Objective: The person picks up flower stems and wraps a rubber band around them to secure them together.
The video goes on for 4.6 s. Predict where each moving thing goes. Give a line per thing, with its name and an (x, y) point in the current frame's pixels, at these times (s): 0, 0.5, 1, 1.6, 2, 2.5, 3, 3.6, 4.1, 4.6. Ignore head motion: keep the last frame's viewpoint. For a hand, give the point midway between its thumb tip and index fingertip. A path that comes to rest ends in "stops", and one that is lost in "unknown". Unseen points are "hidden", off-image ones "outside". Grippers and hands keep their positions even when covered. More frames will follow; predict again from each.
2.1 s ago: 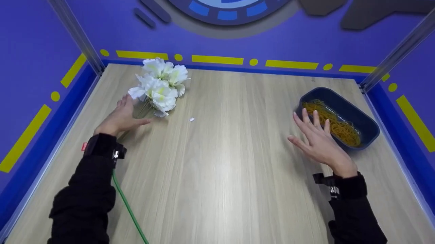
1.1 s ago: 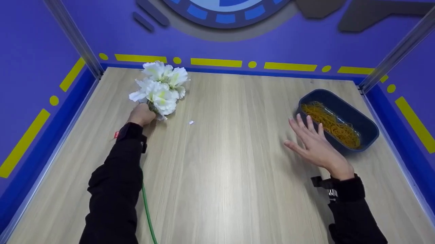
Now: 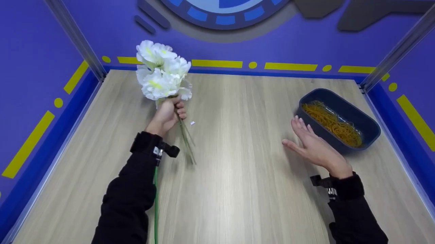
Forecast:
bunch of white flowers with green stems: (169, 93) (191, 96) (211, 100) (205, 103) (196, 110) (191, 112) (190, 110) (189, 111) (187, 111) (178, 110)
left hand: (182, 102) (204, 102) (225, 105) (222, 108) (214, 112) (206, 116) (205, 115) (204, 117) (201, 116) (194, 114)
right hand: (290, 134) (273, 133) (239, 142) (244, 146) (242, 152) (239, 156) (237, 157) (237, 159) (238, 159) (251, 157)

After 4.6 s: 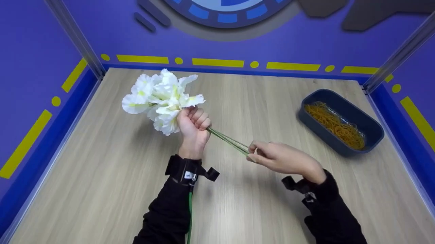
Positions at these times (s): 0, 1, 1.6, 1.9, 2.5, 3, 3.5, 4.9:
yellow rubber band: hidden hidden hidden hidden hidden (342, 115) (320, 121) (269, 156)
right hand: (253, 159) (344, 124) (342, 133) (341, 136) (343, 131) (350, 118) (320, 121) (276, 153)

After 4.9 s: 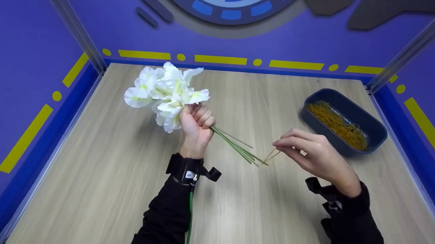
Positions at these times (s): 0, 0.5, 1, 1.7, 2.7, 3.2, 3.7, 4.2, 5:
bunch of white flowers with green stems: (182, 106) (188, 106) (187, 106) (198, 108) (220, 117) (190, 113) (186, 115) (207, 112) (207, 119)
yellow rubber band: (273, 155) (273, 156) (269, 158) (258, 158) (261, 158) (242, 155) (249, 162) (268, 153) (254, 160)
left hand: (198, 112) (202, 112) (201, 112) (211, 116) (232, 130) (205, 122) (204, 121) (223, 124) (220, 131)
right hand: (279, 151) (280, 150) (275, 152) (265, 156) (264, 144) (239, 173) (258, 181) (286, 149) (245, 159)

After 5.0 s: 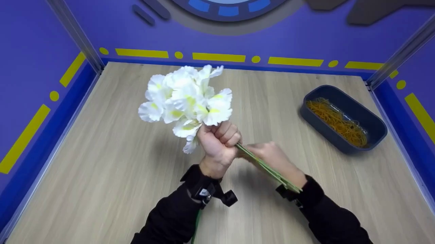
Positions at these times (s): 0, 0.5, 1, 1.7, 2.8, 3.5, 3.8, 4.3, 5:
bunch of white flowers with green stems: (204, 117) (185, 115) (182, 113) (210, 118) (172, 116) (164, 114) (154, 114) (151, 112) (158, 111)
yellow rubber band: (252, 159) (241, 154) (245, 151) (262, 158) (238, 146) (238, 144) stops
left hand: (217, 130) (201, 122) (202, 121) (222, 133) (196, 127) (189, 125) (180, 123) (175, 122) (179, 120)
right hand: (243, 158) (236, 176) (253, 168) (277, 133) (235, 168) (259, 155) (265, 154) (274, 152) (272, 154)

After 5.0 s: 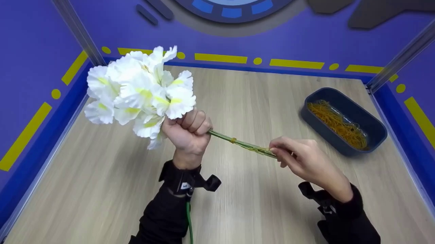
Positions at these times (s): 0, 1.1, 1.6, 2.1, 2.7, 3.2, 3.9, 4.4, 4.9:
bunch of white flowers with green stems: (162, 110) (204, 111) (204, 111) (201, 111) (195, 114) (195, 114) (199, 110) (208, 109) (222, 102)
yellow rubber band: (241, 143) (255, 160) (254, 162) (254, 160) (253, 154) (252, 153) (248, 154) (248, 158) (251, 157)
left hand: (183, 120) (214, 125) (216, 126) (214, 124) (215, 124) (216, 123) (218, 120) (227, 117) (241, 119)
right hand: (274, 154) (259, 156) (257, 162) (267, 151) (255, 160) (254, 162) (251, 164) (249, 168) (252, 168)

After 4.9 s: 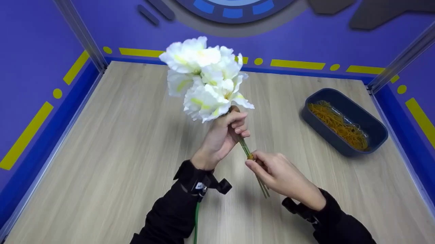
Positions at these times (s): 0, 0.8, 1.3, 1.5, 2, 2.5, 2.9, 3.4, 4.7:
bunch of white flowers with green stems: (223, 102) (251, 83) (269, 81) (277, 83) (267, 86) (259, 88) (259, 96) (254, 110) (251, 119)
yellow rubber band: (251, 157) (262, 144) (262, 143) (263, 143) (260, 144) (256, 145) (255, 149) (254, 155) (252, 160)
left hand: (241, 119) (267, 126) (267, 126) (269, 128) (265, 129) (260, 124) (259, 129) (257, 137) (253, 146)
right hand: (253, 168) (259, 154) (259, 155) (259, 154) (258, 155) (256, 157) (256, 159) (256, 162) (256, 168)

